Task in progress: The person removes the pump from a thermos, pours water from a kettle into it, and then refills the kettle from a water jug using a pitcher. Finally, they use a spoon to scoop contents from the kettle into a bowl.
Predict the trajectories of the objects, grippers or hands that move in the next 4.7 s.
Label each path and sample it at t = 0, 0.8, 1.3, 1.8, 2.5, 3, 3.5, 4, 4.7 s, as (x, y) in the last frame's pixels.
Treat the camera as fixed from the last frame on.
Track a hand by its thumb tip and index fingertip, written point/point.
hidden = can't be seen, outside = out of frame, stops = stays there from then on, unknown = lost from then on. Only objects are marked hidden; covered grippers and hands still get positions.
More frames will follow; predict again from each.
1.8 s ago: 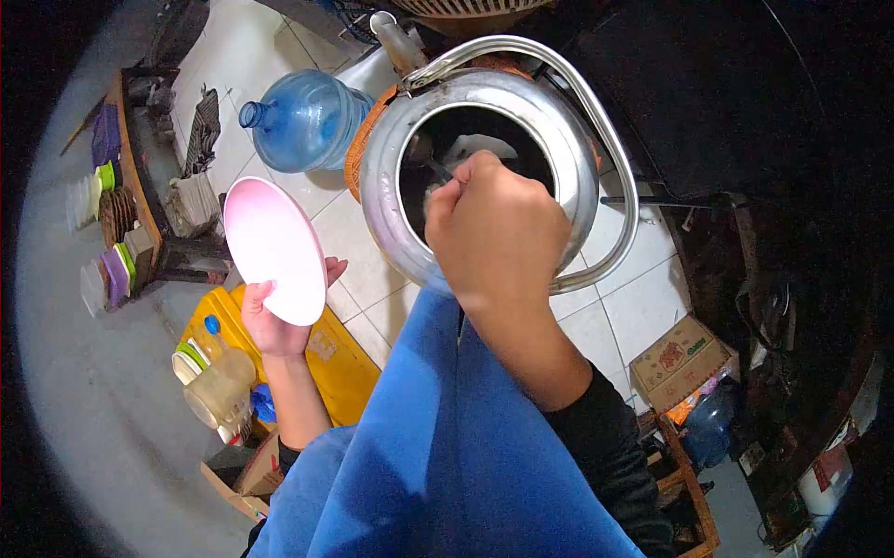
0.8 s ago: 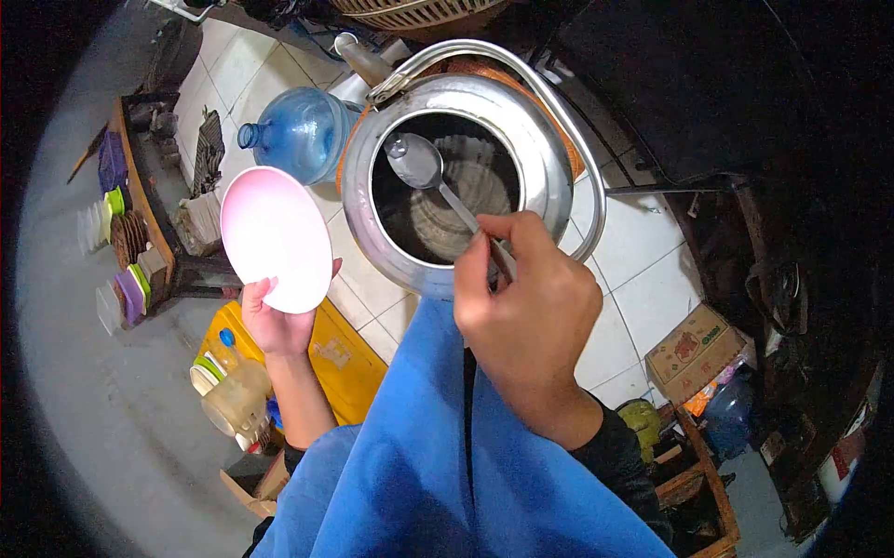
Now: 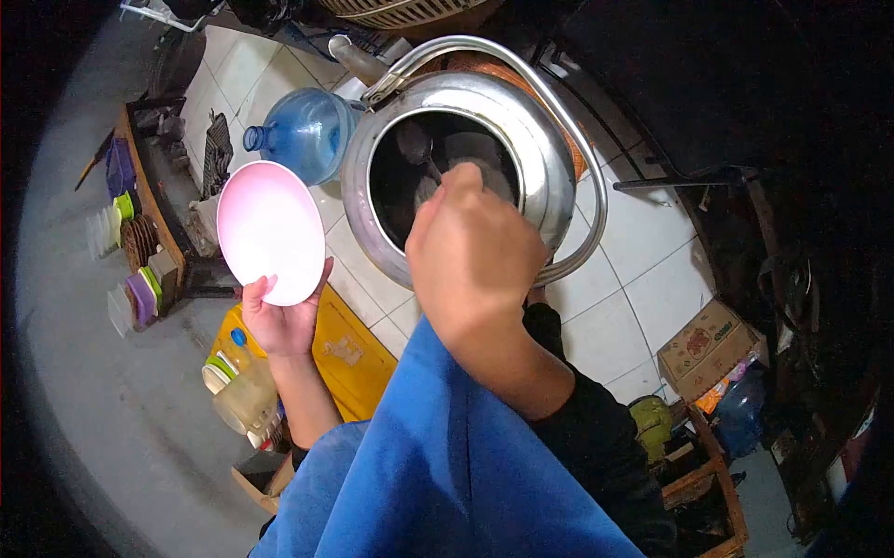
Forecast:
pink plastic bowl: (271, 233) (268, 237) (274, 235) (271, 234) (272, 232) (272, 224) (265, 223) (257, 223) (243, 207)
long metal spoon: (432, 166) (415, 168) (432, 177) (421, 164) (417, 171) (437, 188) (468, 232) (472, 253) (429, 172)
left hand: (257, 277)/(272, 235) (254, 281)/(270, 239) (259, 278)/(275, 237) (257, 278)/(274, 236) (262, 277)/(272, 234) (261, 273)/(271, 225) (256, 273)/(269, 222) (253, 282)/(271, 225) (233, 271)/(252, 214)
right hand: (446, 204)/(457, 200) (431, 189)/(444, 190) (443, 215)/(464, 209) (428, 187)/(446, 183) (433, 200)/(442, 191) (443, 242)/(465, 239) (488, 279)/(493, 271) (509, 349)/(517, 322) (412, 217)/(419, 223)

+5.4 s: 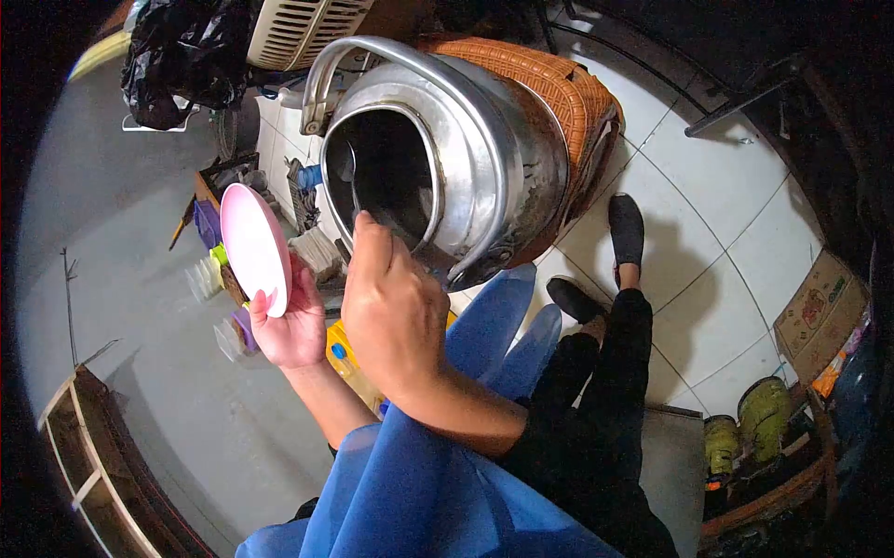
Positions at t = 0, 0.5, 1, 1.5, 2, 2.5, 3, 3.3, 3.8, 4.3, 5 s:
pink plastic bowl: (256, 250) (260, 256) (217, 392) (253, 428) (236, 406) (329, 387) (490, 470) (421, 420) (401, 423) (258, 321) (224, 506)
long metal spoon: (355, 193) (360, 231) (191, 424) (307, 374) (228, 409) (375, 208) (411, 113) (381, 122) (345, 158) (422, 225) hidden
left hand: (255, 296)/(267, 250) (256, 306)/(269, 256) (227, 423)/(226, 388) (262, 451)/(260, 425) (244, 436)/(245, 405) (311, 406)/(321, 373) (469, 420)/(529, 408) (414, 390)/(467, 362) (382, 390)/(453, 371) (263, 367)/(279, 307) (245, 535)/(247, 496)
right hand: (365, 250)/(371, 225) (397, 310)/(400, 279) (239, 483)/(219, 472) (340, 393)/(314, 381) (238, 455)/(240, 428) (424, 335)/(441, 277) (372, 100)/(349, 81) (321, 124)/(288, 109) (322, 158)/(302, 144) (550, 327)/(476, 272) unknown

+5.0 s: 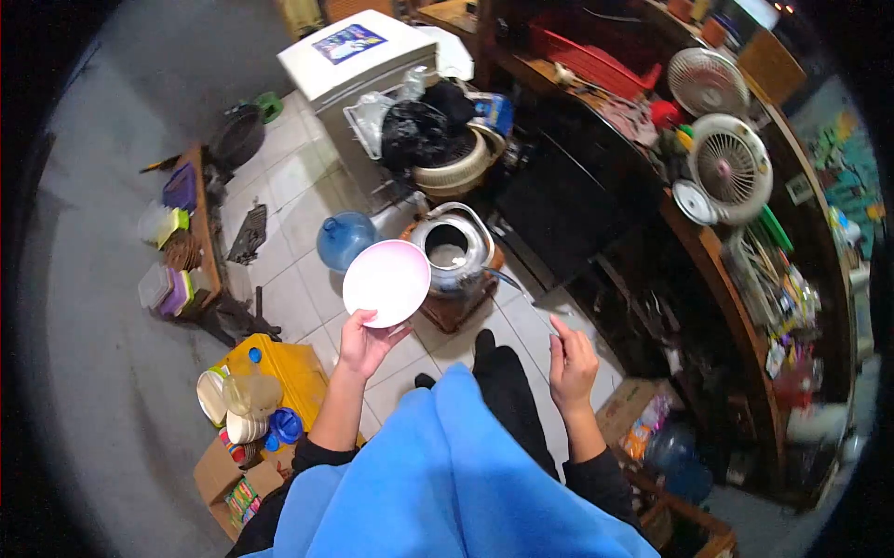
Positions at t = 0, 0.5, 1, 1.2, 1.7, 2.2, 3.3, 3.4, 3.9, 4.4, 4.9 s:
pink plastic bowl: (387, 283) (452, 285) (501, 272) (536, 244) (674, 201) (663, 258) (200, 415) (211, 416) (248, 426) (231, 423) (234, 420)
long metal spoon: (524, 293) (557, 303) (655, 206) (687, 187) (770, 278) hidden hidden hidden hidden hidden hidden
translucent plastic pitcher: (253, 392) (253, 392) (253, 392) (253, 392) (253, 392) (253, 392) (253, 392) (253, 392) (253, 396) (264, 383) (366, 331)
left hand: (370, 311)/(389, 292) (437, 310)/(451, 294) (499, 295)/(496, 281) (538, 253)/(535, 245) (677, 186)/(671, 196) (669, 260)/(662, 259) (199, 419)/(204, 427) (208, 417)/(213, 431) (241, 433)/(239, 446) (223, 407)/(210, 419) (307, 386)/(306, 377)
right hand: (558, 336)/(558, 322) (588, 341)/(573, 330) (659, 236)/(651, 234) (677, 209)/(673, 204) (780, 287)/(782, 288) (716, 255)/(712, 244) (266, 406)/(266, 403) (260, 396)/(261, 394) (255, 410)/(275, 413) (272, 381)/(285, 385) (392, 340)/(397, 344)

